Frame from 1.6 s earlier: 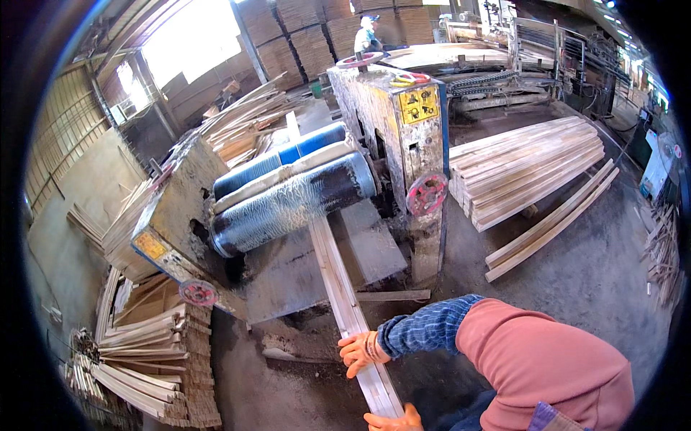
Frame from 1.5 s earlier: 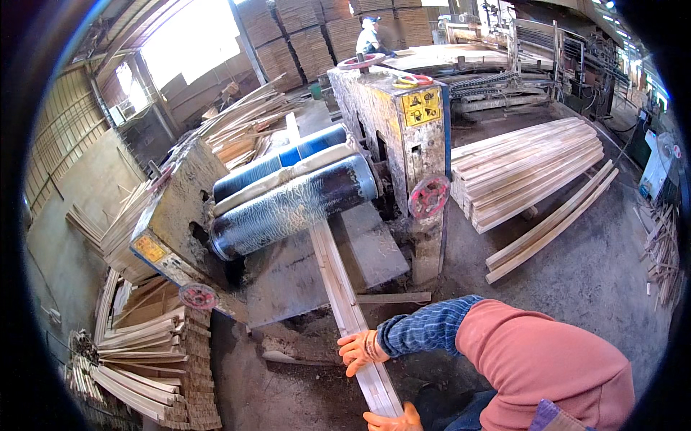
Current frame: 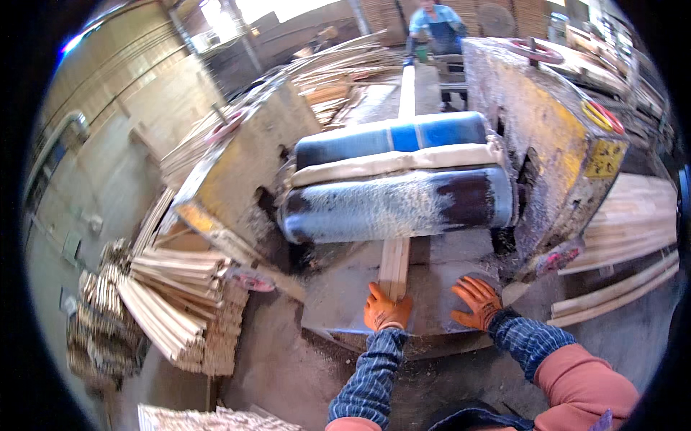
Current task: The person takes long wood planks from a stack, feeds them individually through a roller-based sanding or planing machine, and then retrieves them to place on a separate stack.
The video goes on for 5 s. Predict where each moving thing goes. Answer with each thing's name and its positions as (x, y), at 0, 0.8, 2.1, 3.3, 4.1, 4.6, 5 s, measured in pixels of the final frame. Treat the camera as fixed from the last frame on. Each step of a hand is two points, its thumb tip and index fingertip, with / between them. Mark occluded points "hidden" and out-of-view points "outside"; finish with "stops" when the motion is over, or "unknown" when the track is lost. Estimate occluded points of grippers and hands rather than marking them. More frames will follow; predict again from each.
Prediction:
left hand: (405, 297)/(374, 285) outside unknown
right hand: (455, 314)/(457, 287) (430, 373)/(427, 351) unknown

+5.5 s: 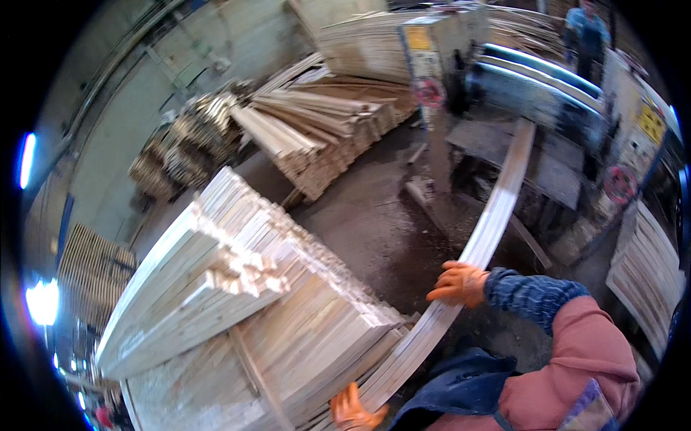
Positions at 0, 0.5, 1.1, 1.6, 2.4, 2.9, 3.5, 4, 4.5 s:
bundle of long wood strips: (432, 329) (401, 364) (428, 333) (486, 252) (437, 274) hidden hidden hidden hidden
bundle of long wood strips: hidden hidden (137, 284) (137, 284) (116, 317) (170, 357) (177, 414) (206, 428) (264, 405)
left hand: (378, 401)/(355, 384) (394, 399)/(365, 375) (350, 430)/(320, 409) (402, 389)/(383, 367) (164, 369)/(161, 352) (145, 366)/(156, 352) (257, 400)/(277, 378) outside/(233, 427) outside/(194, 421)
right hand: (465, 300)/(431, 296) (448, 331)/(415, 323) (479, 297)/(446, 277) (306, 272)/(290, 222) (221, 222)/(216, 189) (179, 325)/(192, 307) (219, 416)/(203, 389) (322, 380)/(301, 355) (423, 307)/(366, 302)

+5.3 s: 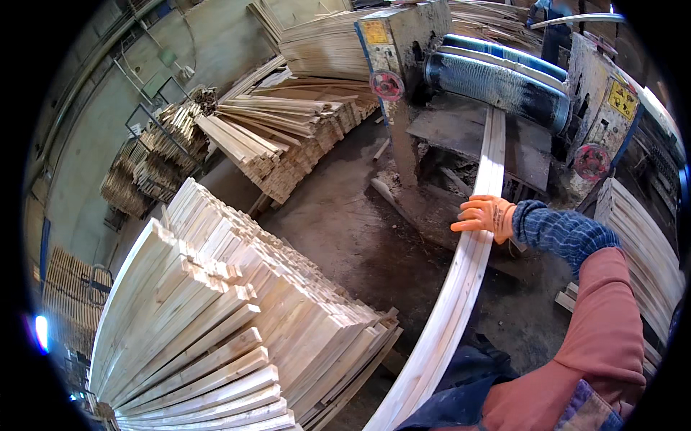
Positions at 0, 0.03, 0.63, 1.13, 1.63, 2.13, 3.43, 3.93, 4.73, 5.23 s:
bundle of long wood strips: (448, 318) (450, 315) (442, 322) (384, 394) (376, 409) (383, 399) outside outside hidden hidden
left hand: outside outside (416, 389)/(379, 368) (383, 420)/(351, 403) outside (384, 400)/(354, 385) (248, 414)/(246, 413) (231, 418)/outside (243, 427)/(231, 428) outside
right hand: (495, 238)/(450, 232) (496, 238)/(451, 227) (456, 301)/(414, 304) (464, 292)/(423, 288) (450, 319)/(407, 312) (357, 382)/(320, 378) (303, 401)/(275, 395) (281, 398)/(259, 390) outside/(216, 412) (249, 425)/(219, 409)

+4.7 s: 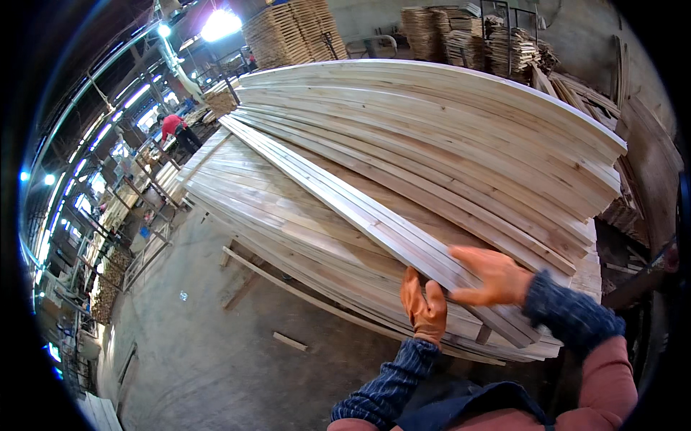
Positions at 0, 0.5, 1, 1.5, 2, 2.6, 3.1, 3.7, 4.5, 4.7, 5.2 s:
bundle of long wood strips: (345, 205) (355, 201) (473, 261) (598, 375) (604, 389) (610, 386) (601, 398) (619, 387) (651, 356) stops
bundle of long wood strips: hidden hidden hidden hidden hidden hidden hidden (439, 202) (385, 202) (378, 199) (387, 183)
left hand: (436, 283)/(415, 266) (415, 294)/(391, 262) (352, 224)/(369, 192) (391, 299)/(402, 285) (505, 387)/(503, 385) (447, 386)/(465, 354) (494, 408)/(509, 377) (468, 391)/(481, 357) (411, 237)/(393, 231) (415, 227)/(399, 230) (433, 209)/(407, 209)
right hand: (457, 297)/(453, 249) (444, 289)/(440, 246) (617, 389)/(626, 360) (607, 401)/(622, 360) (579, 397)/(590, 367) (595, 384)/(603, 365) (538, 404)/(541, 380) (601, 373)/(609, 351) (545, 304)/(549, 280) (537, 289)/(541, 267) (532, 280)/(530, 271)

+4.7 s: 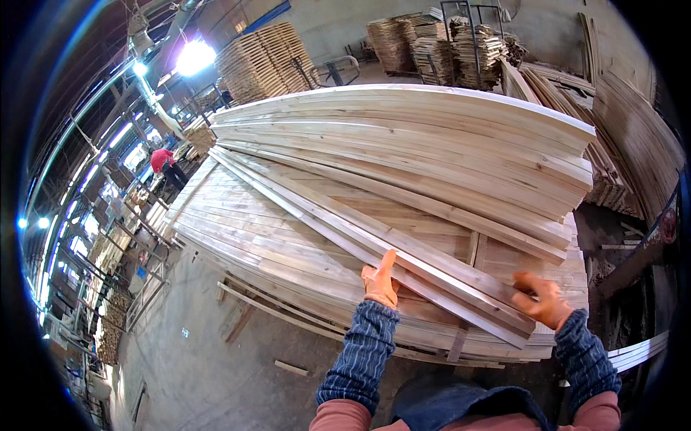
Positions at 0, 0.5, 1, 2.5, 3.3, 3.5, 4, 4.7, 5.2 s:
bundle of long wood strips: (351, 234) (356, 217) (385, 237) (453, 271) (611, 373) (588, 382) (555, 383) (581, 377) (590, 376)
left hand: (392, 253)/(379, 256) (406, 235)/(383, 237) (411, 232)/(369, 225) (335, 246)/(354, 215) (462, 385)/(468, 372) (499, 404)/(505, 382) (472, 398)/(483, 361) (468, 396)/(475, 355) (473, 396)/(479, 366)
right hand: (519, 296)/(521, 273) (511, 290)/(510, 279) (544, 276)/(555, 250) (632, 372)/(639, 337) (615, 377)/(623, 344) (584, 392)/(584, 364) (597, 383)/(596, 354) (592, 372)/(590, 351) (600, 240)/(606, 199)

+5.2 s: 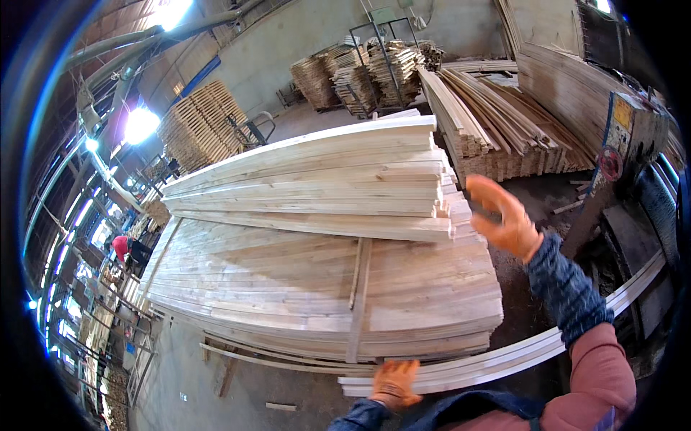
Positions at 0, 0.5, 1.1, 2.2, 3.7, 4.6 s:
bundle of long wood strips: (302, 143) (264, 159) (288, 145) (239, 249) (532, 348) (540, 339)
left hand: (419, 392)/(417, 363) (377, 331)/(375, 302) (361, 311)/(358, 285) (385, 310)/(404, 297) (325, 374)/(330, 355) (378, 384)/(377, 363)
right hand: (474, 221)/(472, 180) (414, 145)/(408, 119) (434, 145)/(430, 94) (271, 284)/(278, 255) (601, 328)/(600, 295) (548, 349)/(525, 331)

